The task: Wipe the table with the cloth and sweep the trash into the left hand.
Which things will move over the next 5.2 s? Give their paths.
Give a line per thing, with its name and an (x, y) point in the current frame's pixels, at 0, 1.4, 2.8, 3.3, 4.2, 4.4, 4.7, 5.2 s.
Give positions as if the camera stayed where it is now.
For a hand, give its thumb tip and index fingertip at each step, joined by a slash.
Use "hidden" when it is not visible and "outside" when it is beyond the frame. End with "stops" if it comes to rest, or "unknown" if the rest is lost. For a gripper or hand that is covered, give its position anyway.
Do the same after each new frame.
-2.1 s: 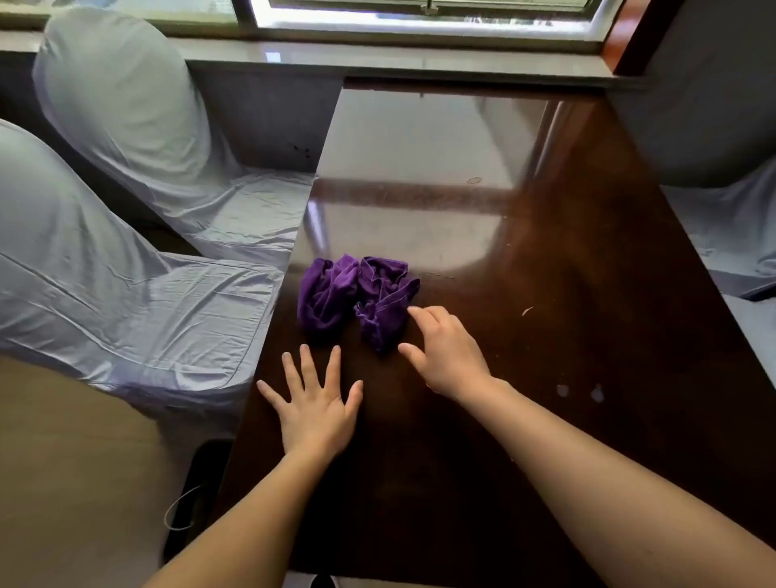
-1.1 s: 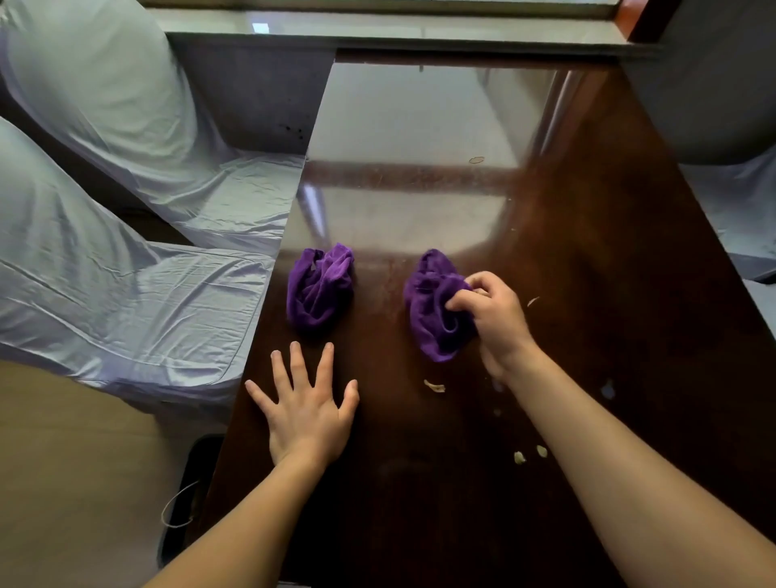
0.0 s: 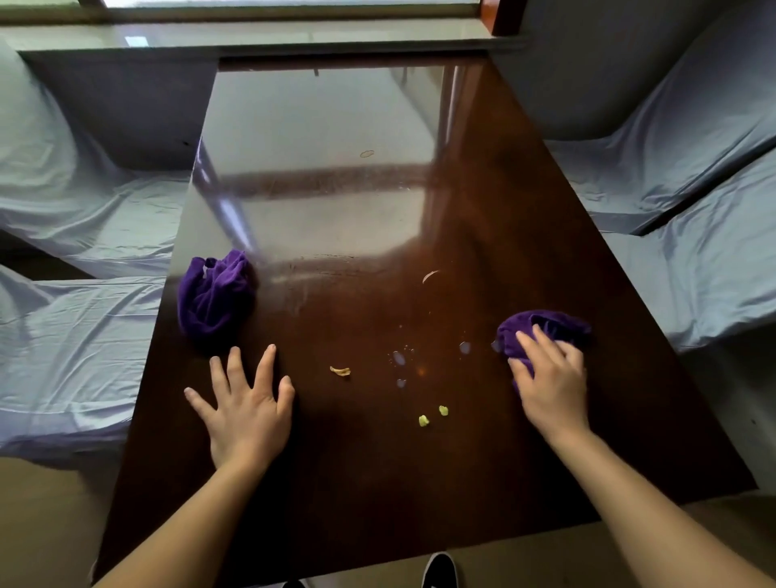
dark purple cloth: (537, 336) (483, 314) (368, 341) (370, 352) (375, 388) (381, 386) (282, 396) (327, 386)
small yellow-green food scraps: (406, 402) (406, 402) (406, 402) (406, 402) (406, 402) (406, 402) (234, 406) (288, 408)
left hand: (283, 380)/(267, 347) (285, 382)/(266, 348) (284, 380)/(266, 349) (262, 380)/(260, 361) (236, 386)/(246, 366) (237, 385)/(247, 366) (238, 401)/(235, 375) (210, 431)/(200, 395)
right hand: (508, 365)/(518, 337) (481, 305)/(487, 292) (377, 346)/(365, 322) (382, 363)/(365, 333) (383, 384)/(384, 359) (374, 385)/(376, 362) (285, 401)/(278, 375) (316, 415)/(324, 382)

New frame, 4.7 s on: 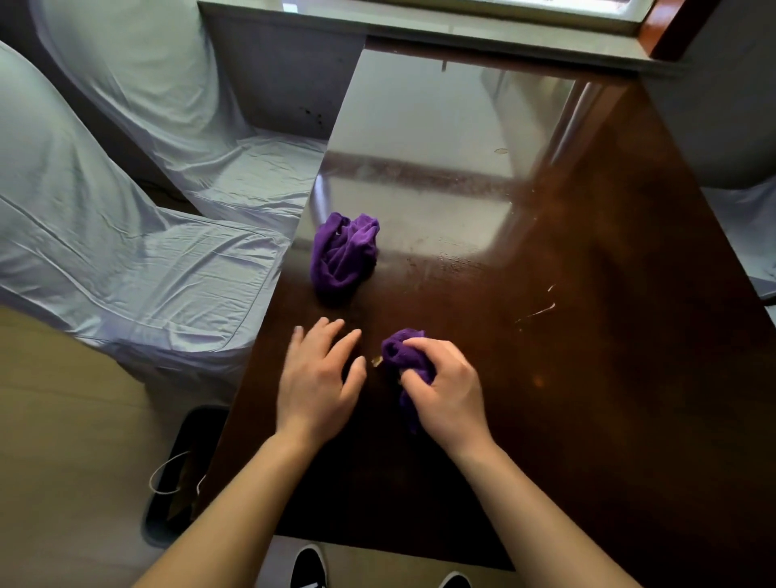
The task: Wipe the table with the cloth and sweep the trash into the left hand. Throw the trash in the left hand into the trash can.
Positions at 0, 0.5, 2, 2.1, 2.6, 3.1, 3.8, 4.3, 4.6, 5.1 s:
dark purple cloth: (407, 366) (449, 369) (330, 380) (311, 384) (359, 420) (357, 394) (240, 400) (243, 386) (245, 399) (181, 397)
small yellow-green food scraps: (377, 361) (398, 380) (319, 395) (304, 392) (311, 397) (311, 397) (244, 393) (262, 408) (249, 425) (154, 470)
left hand: (360, 359)/(354, 334) (325, 381)/(316, 344) (188, 371)/(234, 359) (190, 370)/(238, 361) (190, 367)/(237, 357) (202, 351)/(244, 343) (211, 358)/(249, 347) (225, 370)/(253, 358) (218, 387)/(244, 375) (112, 438)/(133, 419)
right hand: (406, 372)/(404, 345) (427, 395)/(441, 364) (317, 402)/(328, 377) (303, 387)/(312, 364) (334, 458)/(366, 400) (341, 398)/(361, 371) (230, 398)/(244, 381) (240, 375)/(264, 360) (231, 385)/(270, 368) (167, 391)/(191, 374)

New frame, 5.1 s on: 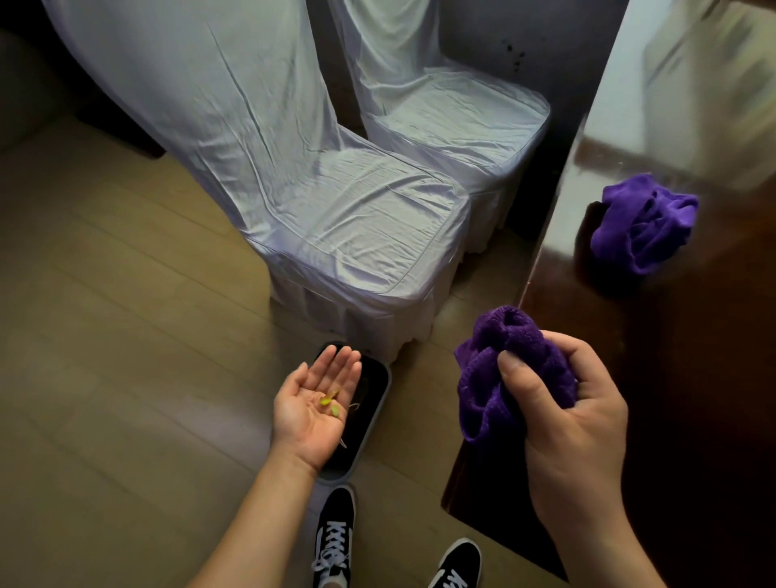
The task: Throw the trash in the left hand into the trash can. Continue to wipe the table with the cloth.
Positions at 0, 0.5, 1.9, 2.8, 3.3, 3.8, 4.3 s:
dark purple cloth: (509, 373) (421, 361) (600, 378) outside (715, 236) (726, 234) (719, 244)
bright purple cloth: (643, 225) (643, 225) (643, 225) (643, 225) (646, 219) (631, 222) outside
small yellow-green food scraps: (331, 405) (299, 392) hidden hidden hidden hidden hidden
left hand: (314, 363)/(339, 351) (281, 352)/(308, 348) (458, 283)/(471, 261) (672, 303)/(652, 248) (678, 264)/(667, 181) (659, 252)/(649, 209) outside
right hand: (503, 363)/(513, 344) (396, 337)/(412, 325) (620, 362)/(639, 345) outside (756, 214)/outside outside outside

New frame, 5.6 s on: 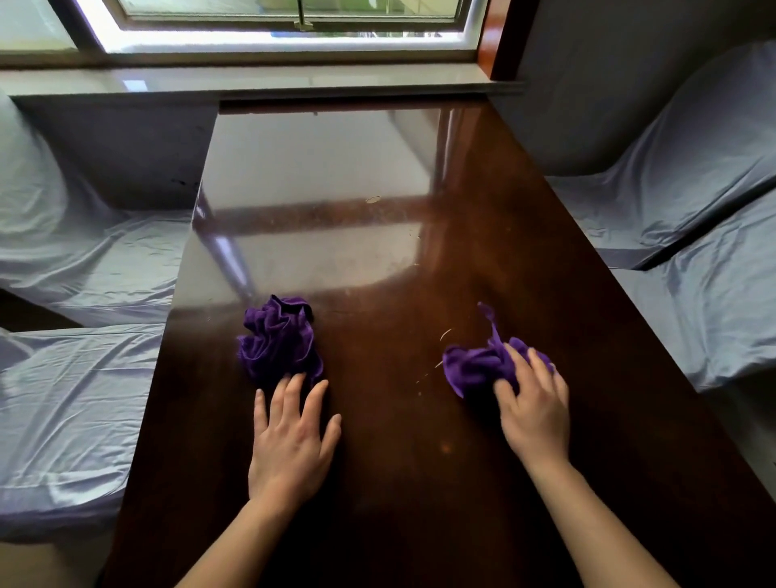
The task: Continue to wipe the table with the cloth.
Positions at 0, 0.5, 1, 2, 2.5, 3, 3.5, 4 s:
bright purple cloth: (489, 365) (432, 423) (445, 328) (421, 341) (436, 283) (339, 363) (374, 327) (531, 301)
left hand: (335, 416)/(319, 384) (335, 419)/(318, 387) (335, 419)/(317, 386) (336, 420)/(318, 388) (333, 419)/(313, 380) (324, 418)/(301, 379) (330, 418)/(308, 381) (339, 430)/(330, 391)
right hand: (491, 380)/(498, 352) (443, 452)/(449, 438) (426, 370)/(428, 353) (404, 387)/(399, 354) (416, 308)/(420, 285) (367, 400)/(339, 378) (362, 361)/(356, 336) (511, 323)/(519, 301)

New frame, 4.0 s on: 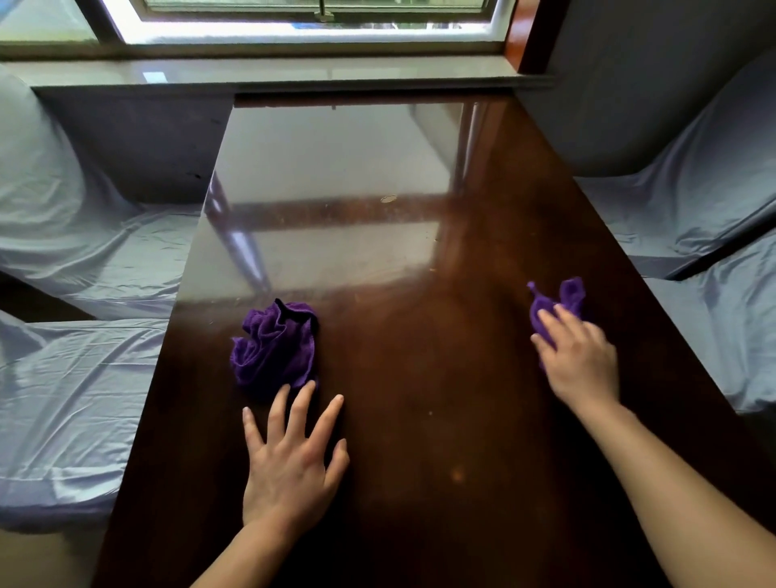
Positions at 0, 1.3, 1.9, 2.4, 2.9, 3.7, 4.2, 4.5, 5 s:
bright purple cloth: (557, 314) (590, 363) (528, 416) (394, 447) (599, 460) (280, 554) (361, 333) (262, 507) (372, 354)
left hand: (343, 448)/(335, 404) (343, 448)/(336, 400) (342, 445)/(335, 399) (334, 446)/(333, 403) (284, 529)/(283, 472) (216, 523)/(221, 468) (214, 524)/(220, 472) (201, 521)/(205, 477) (190, 516)/(195, 484)
right hand: (534, 337)/(543, 314) (572, 392)/(574, 372) (524, 468)/(518, 435) (401, 502)/(381, 477) (587, 515)/(582, 475) outside (344, 370)/(341, 345) (250, 580)/(234, 548) (373, 344)/(385, 320)

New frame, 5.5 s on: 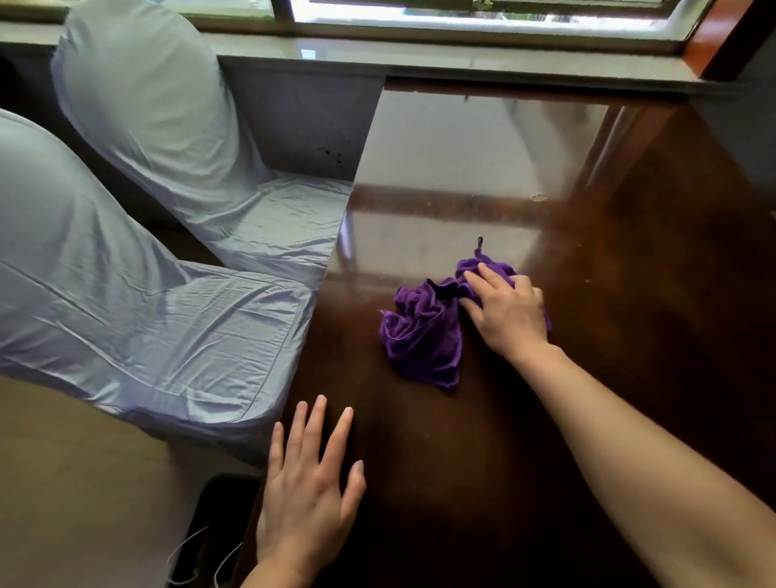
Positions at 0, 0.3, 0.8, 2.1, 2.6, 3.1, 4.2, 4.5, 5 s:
dark purple cloth: (423, 332) (423, 332) (468, 315) (486, 315) stops
bright purple cloth: (487, 279) (489, 392) (411, 319) (374, 461) (609, 444) (591, 487) (464, 447) (413, 326) (401, 293)
left hand: (355, 469)/(346, 417) (355, 470)/(345, 419) (349, 467)/(341, 419) (324, 458)/(329, 421) (373, 492)/(360, 437) (405, 509)/(402, 456) (380, 438)/(372, 397) stops
right hand: (464, 301)/(468, 275) (468, 438)/(467, 392) (408, 339)/(406, 319) (379, 529)/(363, 492) (578, 487)/(587, 456) (574, 535)/(582, 495) (448, 515)/(445, 460) (412, 338)/(414, 310) (389, 304)/(394, 281)

